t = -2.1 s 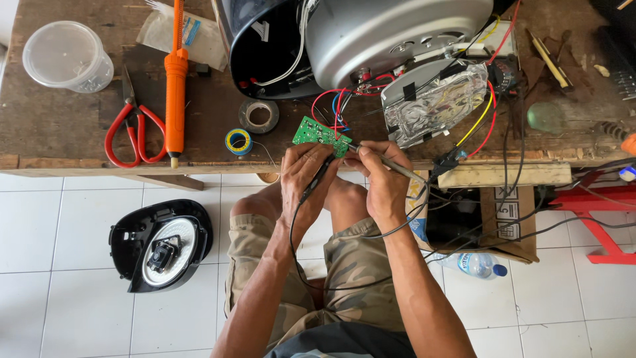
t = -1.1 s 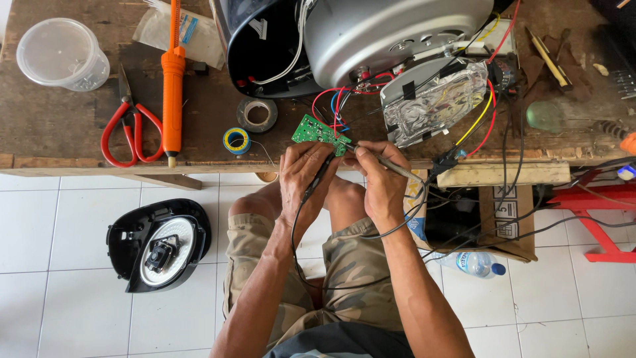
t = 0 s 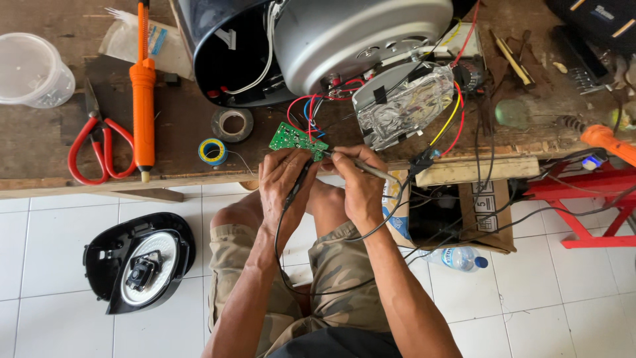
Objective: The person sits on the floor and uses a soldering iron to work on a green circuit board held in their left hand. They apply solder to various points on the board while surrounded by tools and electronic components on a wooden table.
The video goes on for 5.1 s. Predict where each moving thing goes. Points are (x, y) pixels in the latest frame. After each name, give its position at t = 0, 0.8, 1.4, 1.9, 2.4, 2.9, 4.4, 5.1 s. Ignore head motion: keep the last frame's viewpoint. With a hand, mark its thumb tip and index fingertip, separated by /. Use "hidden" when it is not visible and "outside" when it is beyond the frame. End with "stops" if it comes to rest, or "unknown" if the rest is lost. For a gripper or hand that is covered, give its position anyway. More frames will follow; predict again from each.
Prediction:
green circuit board: (299, 142) (290, 150) (316, 150) (318, 142) (323, 143) stops
black multimeter probe: (297, 184) (275, 190) (293, 188) (316, 177) (310, 179) (313, 177) stops
grey multimeter probe: (366, 167) (355, 181) (359, 163) (357, 163) (355, 162) (359, 164) (374, 176) (379, 175)
left hand: (319, 163)/(312, 156) (296, 164)/(288, 156) (310, 167)/(305, 152) (333, 160)/(330, 151) (331, 168)/(329, 160) (330, 162)/(331, 150) (332, 161)/(334, 152) (338, 159)/(338, 151)
right hand: (335, 155)/(334, 150) (328, 163)/(338, 142) (338, 151)/(343, 132) (338, 146)/(342, 125) (338, 145)/(342, 127) (343, 147)/(348, 125) (360, 160)/(359, 155) (362, 159)/(359, 155)

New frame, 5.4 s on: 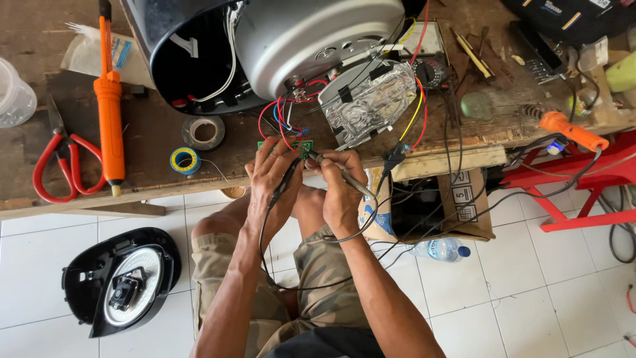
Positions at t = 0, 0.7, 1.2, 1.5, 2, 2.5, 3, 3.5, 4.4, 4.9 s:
green circuit board: (292, 147) (293, 147) (292, 147) (292, 146) (292, 149) (278, 161) (301, 176) (301, 180) stops
black multimeter probe: (284, 181) (287, 180) (288, 180) (286, 182) (284, 181) (265, 195) (258, 208) (257, 215) (253, 222) (253, 223)
grey multimeter probe: (346, 176) (348, 172) (349, 171) (347, 171) (353, 176) (330, 186) (357, 190) (366, 213) (359, 218) (360, 218)
left hand: (301, 164)/(302, 157) (305, 162)/(305, 156) (305, 161)/(304, 155) (303, 162)/(304, 156) (302, 163)/(301, 156) (288, 172)/(285, 159) (266, 180)/(255, 163) (278, 188)/(281, 178) (278, 199)/(274, 179) (278, 198)/(273, 178)
right hand: (323, 161)/(321, 159) (330, 157)/(327, 154) (329, 157)/(324, 155) (327, 157)/(324, 156) (333, 158)/(327, 152) (311, 166)/(315, 153) (329, 170)/(333, 158) (334, 190)/(343, 173) (329, 196)/(337, 178) (330, 197)/(337, 178)

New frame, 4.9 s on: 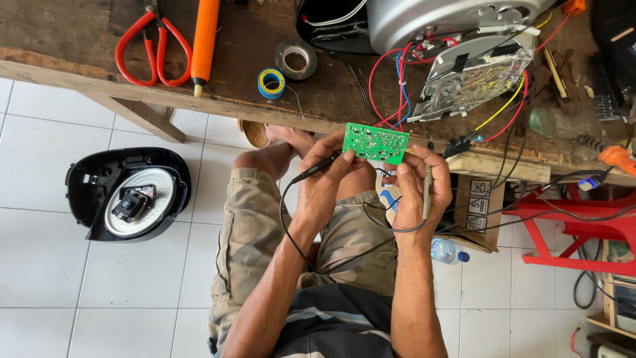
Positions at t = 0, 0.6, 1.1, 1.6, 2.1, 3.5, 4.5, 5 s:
green circuit board: (376, 143) (374, 144) (376, 146) (371, 146) (370, 145) (349, 150) (346, 153) (354, 155)
black multimeter probe: (316, 168) (327, 167) (339, 165) (332, 166) (330, 166) (315, 167) (307, 173) (308, 177)
grey multimeter probe: (427, 192) (420, 195) (409, 197) (408, 196) (407, 197) (430, 183) (462, 173) (492, 93)
foil-covered metal plate: (473, 75) (473, 75) (473, 75) (473, 75) (473, 75) (473, 75) (473, 75) (452, 97)
left hand: (351, 151)/(348, 131) (356, 151)/(359, 138) (368, 153)/(370, 138) (363, 150)/(367, 137) (361, 150)/(365, 135) (344, 153)/(347, 141) (337, 154)/(336, 142) (346, 155)/(343, 139)
right hand: (402, 164)/(415, 148) (390, 165)/(415, 144) (380, 163)/(411, 141) (376, 164)/(412, 139) (377, 165)/(411, 141) (410, 160)/(419, 139) (457, 133)/(490, 115) (488, 79)/(480, 62)

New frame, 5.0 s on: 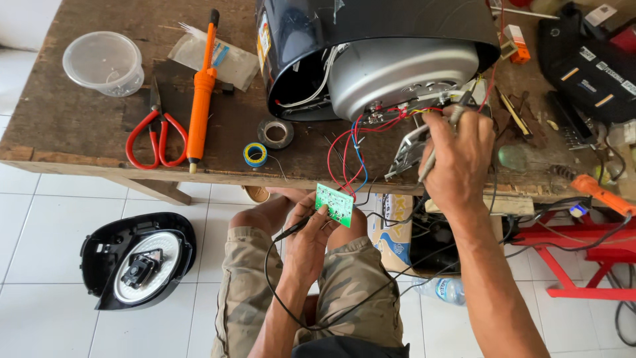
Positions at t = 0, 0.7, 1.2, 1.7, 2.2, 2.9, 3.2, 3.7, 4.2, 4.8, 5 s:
grey multimeter probe: (442, 141) (454, 155) (449, 147) (453, 144) (455, 146) (454, 151) (454, 154) (457, 159) (449, 156) (423, 240) (410, 231)
foil-covered metal plate: (411, 147) (424, 152) (419, 147) (421, 149) (422, 150) (424, 151) (425, 151) (433, 146) (423, 143) (428, 135) (428, 135)
left hand: (325, 206)/(323, 191) (326, 207)/(324, 192) (326, 209)/(324, 196) (328, 211)/(326, 198) (327, 211)/(325, 200) (329, 211)/(326, 199) (332, 211)/(331, 200) (334, 213)/(331, 203) (327, 215)/(317, 202) stops
right hand: (437, 130)/(425, 118) (440, 148)/(443, 121) (439, 143)/(445, 116) (439, 145)/(447, 116) (440, 146)/(450, 116) (442, 147)/(452, 117) (443, 149)/(454, 121) (447, 148)/(454, 117) (433, 147)/(454, 110) (395, 207)/(406, 184) (374, 212)/(383, 187)

